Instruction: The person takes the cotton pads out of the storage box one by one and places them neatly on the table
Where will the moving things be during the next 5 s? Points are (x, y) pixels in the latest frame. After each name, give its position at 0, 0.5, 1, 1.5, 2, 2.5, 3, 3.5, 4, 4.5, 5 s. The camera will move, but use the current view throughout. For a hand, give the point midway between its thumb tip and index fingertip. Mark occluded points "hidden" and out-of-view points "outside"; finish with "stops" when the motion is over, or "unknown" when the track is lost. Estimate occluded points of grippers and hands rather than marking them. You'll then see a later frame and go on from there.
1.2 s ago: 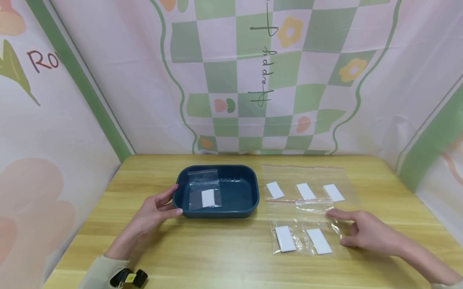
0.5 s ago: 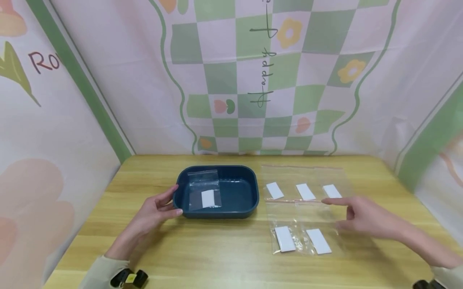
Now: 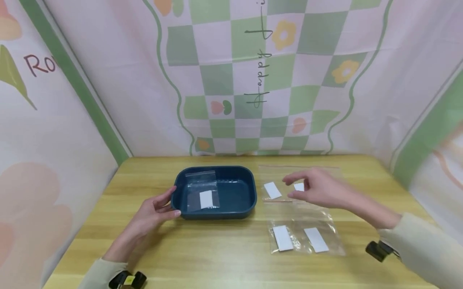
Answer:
right hand: (295, 189) (256, 182) (235, 173) (225, 178) (222, 187) (223, 191) (223, 190) (221, 185) (213, 189) (213, 189) (218, 184)

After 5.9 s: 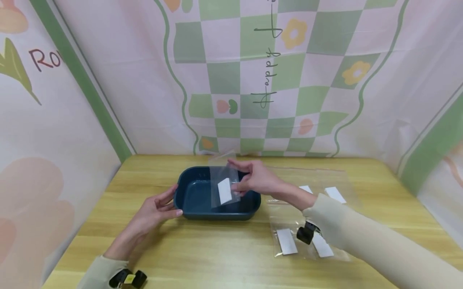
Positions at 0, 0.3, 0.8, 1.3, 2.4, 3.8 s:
clear zip bag with white cotton pad: (224, 181) (236, 175) (259, 181) (284, 190) (344, 227) (356, 236)
right hand: (239, 173) (252, 169) (277, 175) (301, 183) (366, 217) (378, 230)

